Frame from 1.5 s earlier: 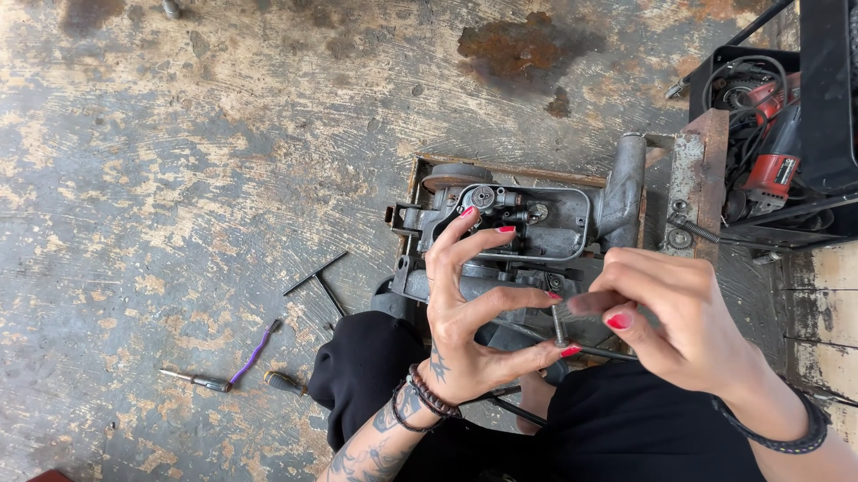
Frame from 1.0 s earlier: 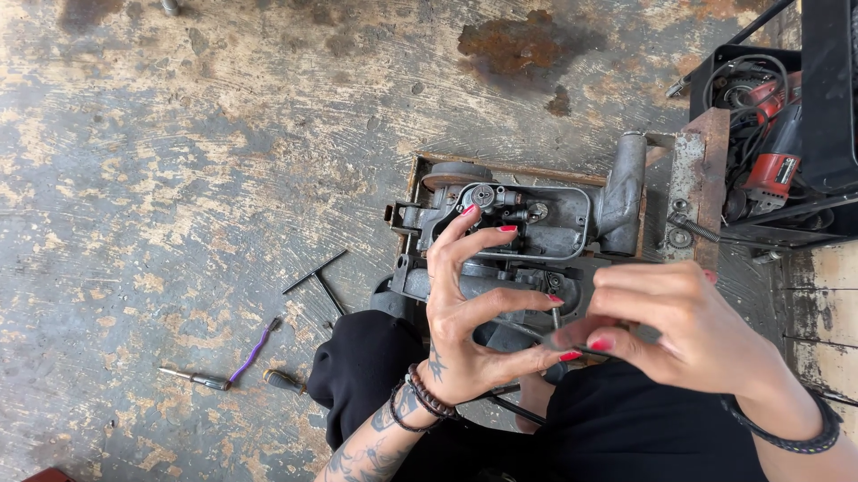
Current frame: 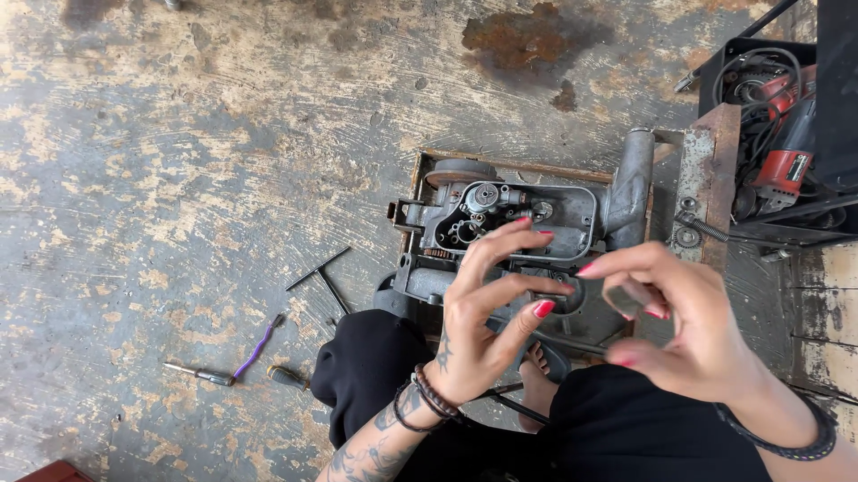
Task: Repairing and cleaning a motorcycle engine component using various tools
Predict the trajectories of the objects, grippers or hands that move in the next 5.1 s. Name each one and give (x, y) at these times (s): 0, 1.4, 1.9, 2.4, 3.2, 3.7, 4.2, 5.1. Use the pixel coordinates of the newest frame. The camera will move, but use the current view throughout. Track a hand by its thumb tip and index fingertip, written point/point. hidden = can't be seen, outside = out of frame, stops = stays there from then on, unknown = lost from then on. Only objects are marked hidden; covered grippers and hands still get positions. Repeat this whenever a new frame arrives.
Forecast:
red-handled wire brush: (641, 297) (647, 293) (649, 292) (632, 373) (763, 226) (745, 223) (797, 248) (799, 291)
small metal bolt: hidden (548, 310) (554, 322) (579, 348) hidden hidden hidden hidden
left hand: (542, 303)/(567, 289) (542, 316)/(546, 298) (543, 322)/(548, 316) (573, 350)/(560, 344) (483, 351)/(493, 342) (515, 314)/(498, 336) (326, 325)/(326, 343) outside
right hand: (616, 356)/(590, 274) (626, 320)/(625, 299) (625, 312)/(629, 295) (571, 379)/(570, 336) (732, 225)/(771, 244) (718, 221)/(737, 228) (760, 240)/(790, 274) (750, 287)/(794, 323)

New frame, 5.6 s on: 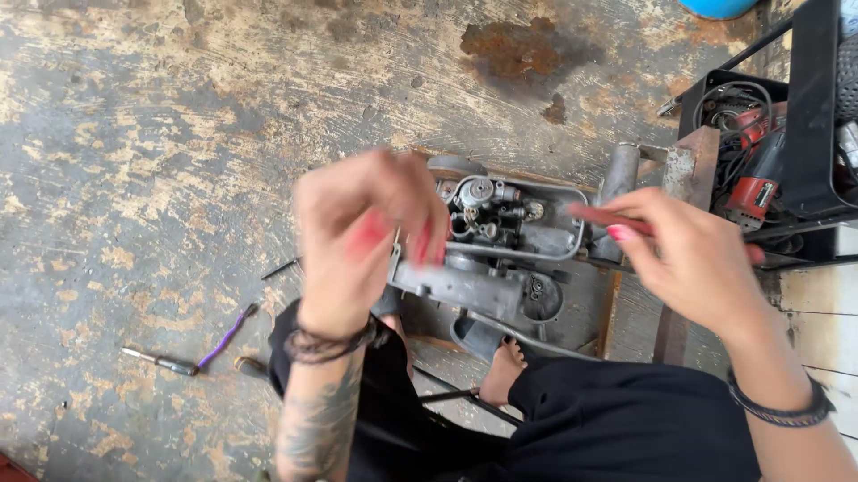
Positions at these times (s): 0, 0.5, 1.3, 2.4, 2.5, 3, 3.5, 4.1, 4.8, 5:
red-handled wire brush: (650, 230) (538, 130) (570, 162) (543, 145) (553, 150) (586, 185) (549, 216) (590, 239) (586, 238) (545, 220)
left hand: (402, 201)/(419, 237) (463, 162)/(469, 155) (467, 169)/(470, 164) (454, 174)/(456, 172) (449, 172)/(453, 169) (448, 198)/(457, 184) (447, 201)/(453, 183) (444, 201)/(454, 184) (449, 208)/(460, 181) (455, 217)/(459, 182)
right hand: (623, 230)/(611, 209) (496, 195)/(511, 183) (547, 176)/(540, 157) (552, 155)/(517, 132) (565, 155)/(529, 141) (603, 202)/(568, 172) (569, 222)/(541, 216) (638, 252)/(597, 238) (591, 251)/(593, 244) (588, 221)/(539, 214)

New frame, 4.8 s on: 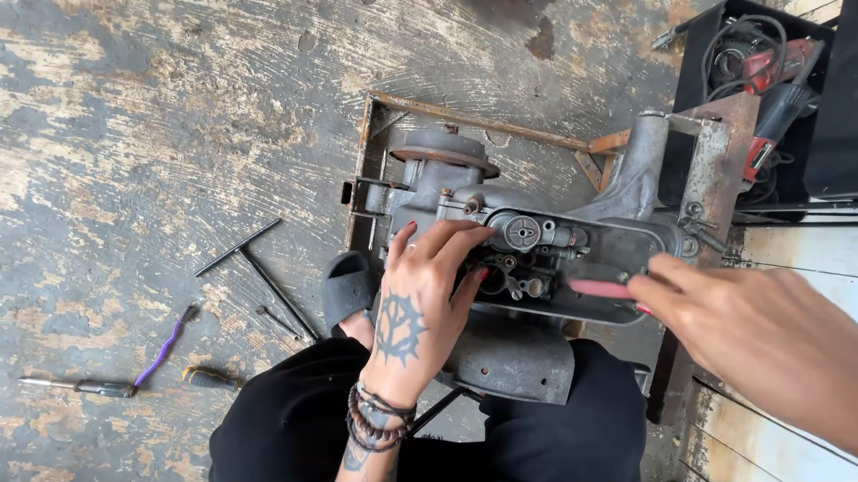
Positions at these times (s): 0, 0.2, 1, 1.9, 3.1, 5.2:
red-handled wire brush: (650, 295) (593, 261) (664, 268) (744, 353) (728, 299) hidden
left hand: (477, 269)/(494, 231) (485, 280)/(491, 232) (559, 268)/(547, 214) (566, 243)/(554, 234) (552, 311)/(542, 223) (449, 272)/(454, 277)
right hand: (659, 315)/(659, 303) (649, 267)/(587, 256) (701, 294)/(671, 245) (774, 376)/(750, 338) (740, 320)/(725, 280) unknown

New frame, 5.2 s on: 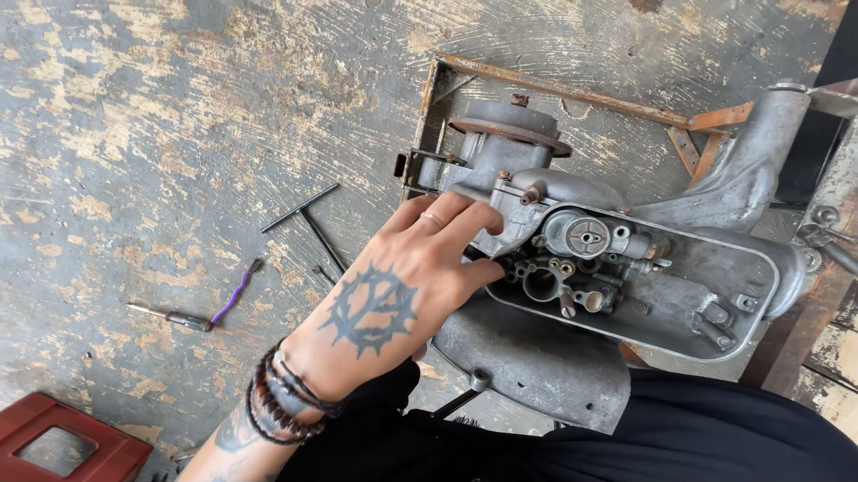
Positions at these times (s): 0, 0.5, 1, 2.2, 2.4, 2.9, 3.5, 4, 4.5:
red-handled wire brush: hidden (720, 348) (662, 303) (663, 318) (689, 349) (580, 308) (689, 327) outside outside
left hand: (479, 274)/(484, 279) (477, 281)/(484, 288) (472, 282)/(472, 290) (456, 296)/(458, 301) (452, 292)/(460, 297) (425, 246)/(449, 230) (479, 270)/(497, 263) (488, 277)/(560, 273) (503, 272)/(562, 265)

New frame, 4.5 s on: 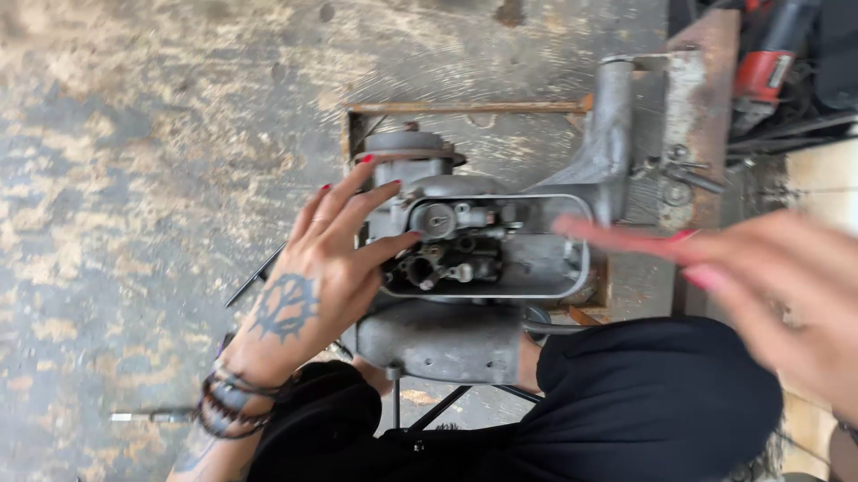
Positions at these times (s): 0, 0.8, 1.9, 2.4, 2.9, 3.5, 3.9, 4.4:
red-handled wire brush: (664, 249) (725, 118) hidden (707, 129) stops
black T-handle socket wrench: (255, 277) (255, 277) (255, 277) (272, 300) (6, 303) outside outside outside
left hand: (373, 259)/(417, 240) (142, 252)/(146, 221) (321, 312)/(316, 321) (318, 315)/(313, 322) (166, 291)/(170, 289) (220, 320)/(236, 300) (230, 324)/(245, 302) (285, 312)/(283, 301)
right hand: (698, 272)/(675, 244) (714, 123)/(714, 117) unknown

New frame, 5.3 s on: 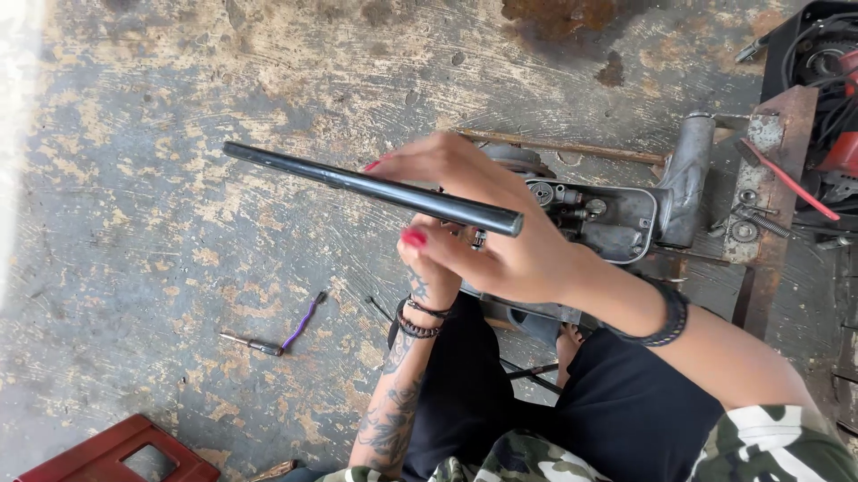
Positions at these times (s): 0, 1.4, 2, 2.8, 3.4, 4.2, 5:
black T-handle socket wrench: (369, 194) (366, 214) (347, 211) (182, 261) (301, 276) (360, 272) (363, 278)
left hand: (441, 231)/(447, 221) (462, 223)/(448, 235) (435, 227)/(415, 226) (290, 259)/(288, 263) (327, 311)/(322, 310) (369, 299)/(375, 302) (371, 303)/(361, 301)
right hand: (411, 220)/(378, 178) (436, 225)/(413, 157) (399, 202)/(361, 209) (508, 223)/(511, 226) (515, 232)/(520, 233) (511, 254)/(501, 234) (586, 226)/(579, 216)

